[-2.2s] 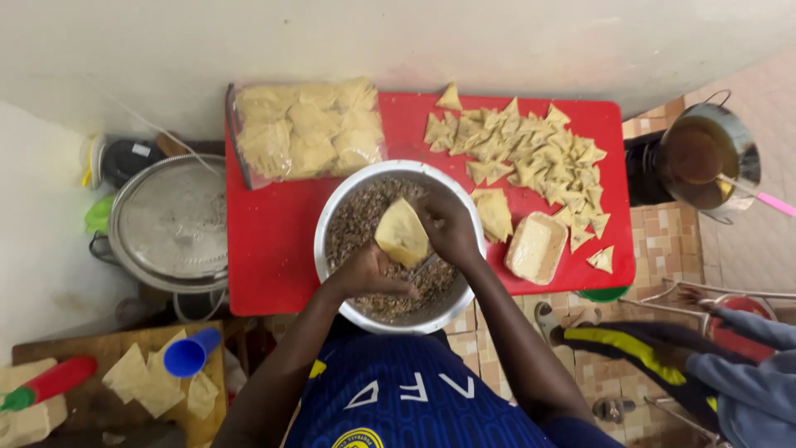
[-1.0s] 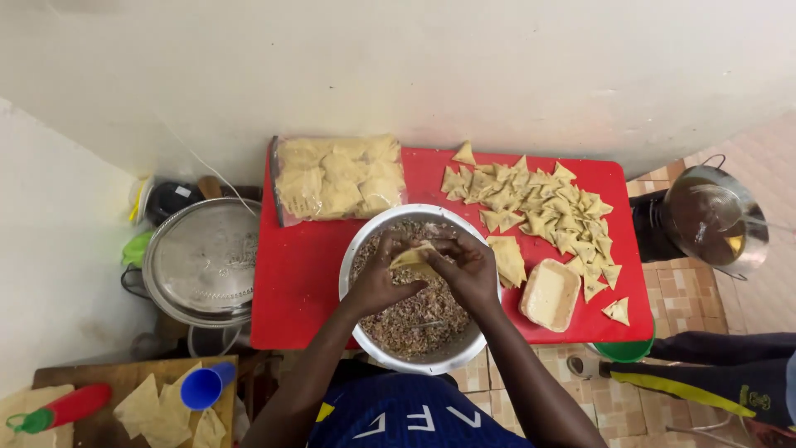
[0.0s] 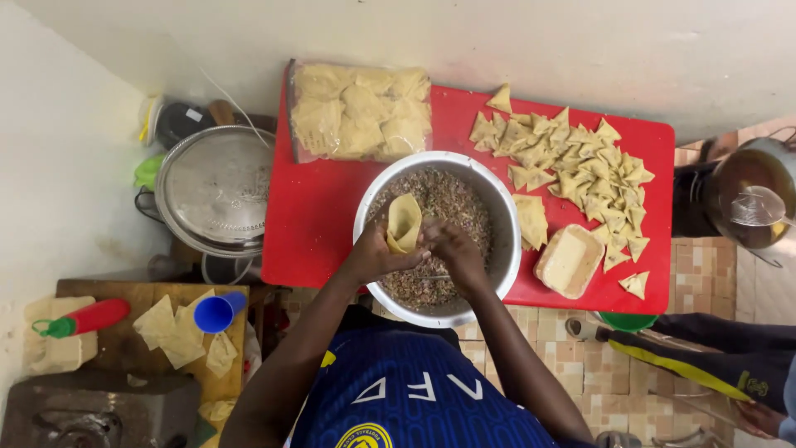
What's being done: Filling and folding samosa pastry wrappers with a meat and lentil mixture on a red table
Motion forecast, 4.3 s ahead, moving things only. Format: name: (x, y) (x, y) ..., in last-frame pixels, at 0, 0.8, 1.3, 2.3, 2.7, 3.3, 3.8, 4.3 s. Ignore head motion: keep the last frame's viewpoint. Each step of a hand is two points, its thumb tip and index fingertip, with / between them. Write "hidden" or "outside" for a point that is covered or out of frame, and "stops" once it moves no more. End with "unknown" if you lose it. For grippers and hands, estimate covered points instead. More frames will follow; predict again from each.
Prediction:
samosa pastry wrapper: (403, 224) (442, 231) (433, 242) (402, 225) (399, 223) (430, 225) stops
metal spoon: (433, 277) (433, 277) (433, 277) hidden hidden (460, 232) (454, 232) (450, 235)
left hand: (424, 267)/(418, 216) (446, 234)/(451, 207) (459, 259)/(463, 219) (406, 257)/(406, 207) (407, 252)/(402, 203) (429, 257)/(429, 203) (427, 256)/(433, 215) (423, 252)/(428, 211)
right hand: (430, 232)/(426, 237) (450, 219)/(463, 210) (451, 209)/(457, 202) (435, 280)/(435, 275) (435, 291)/(432, 285) (467, 244)/(477, 248) (469, 247)/(467, 245) (464, 249)/(468, 250)

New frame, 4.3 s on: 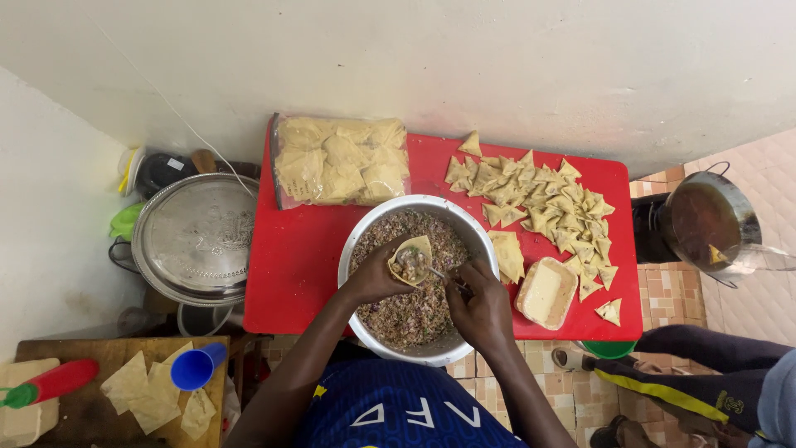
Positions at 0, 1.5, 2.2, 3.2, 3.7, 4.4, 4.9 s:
samosa pastry wrapper: (410, 260) (427, 256) (433, 281) (486, 252) (482, 250) (510, 251) (531, 268)
metal spoon: (434, 270) (417, 299) stops
left hand: (409, 288)/(412, 247) (440, 289)/(438, 267) (449, 313)/(458, 289) (491, 251)/(487, 239) (480, 252)/(485, 242) (500, 256)/(503, 243) (536, 292)/(538, 274)
right hand: (448, 283)/(452, 284) (450, 300)/(448, 257) (451, 282)/(451, 279) (527, 319)/(540, 308) (510, 304)/(527, 303) (509, 271)/(522, 264) (529, 280)/(550, 268)

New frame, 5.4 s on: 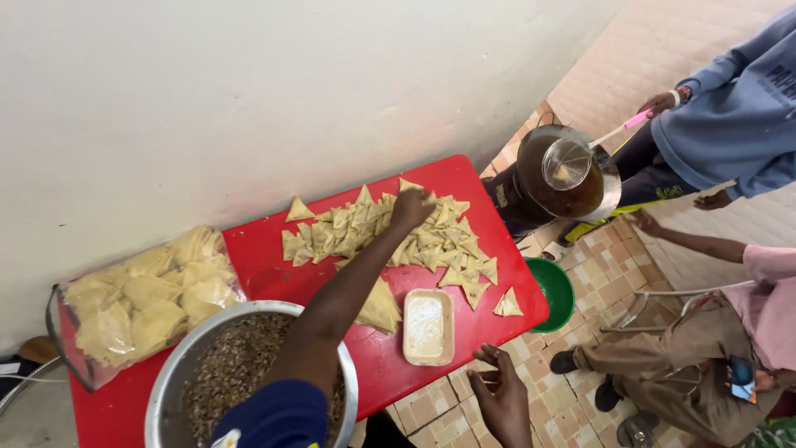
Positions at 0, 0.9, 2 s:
samosa pastry wrapper: hidden (370, 301) (257, 386)
left hand: (437, 202)/(429, 194) (300, 332)/(303, 327) (238, 402)/(240, 396)
right hand: (471, 370)/(482, 348) (389, 300)/(384, 289) (266, 397)/(269, 370)

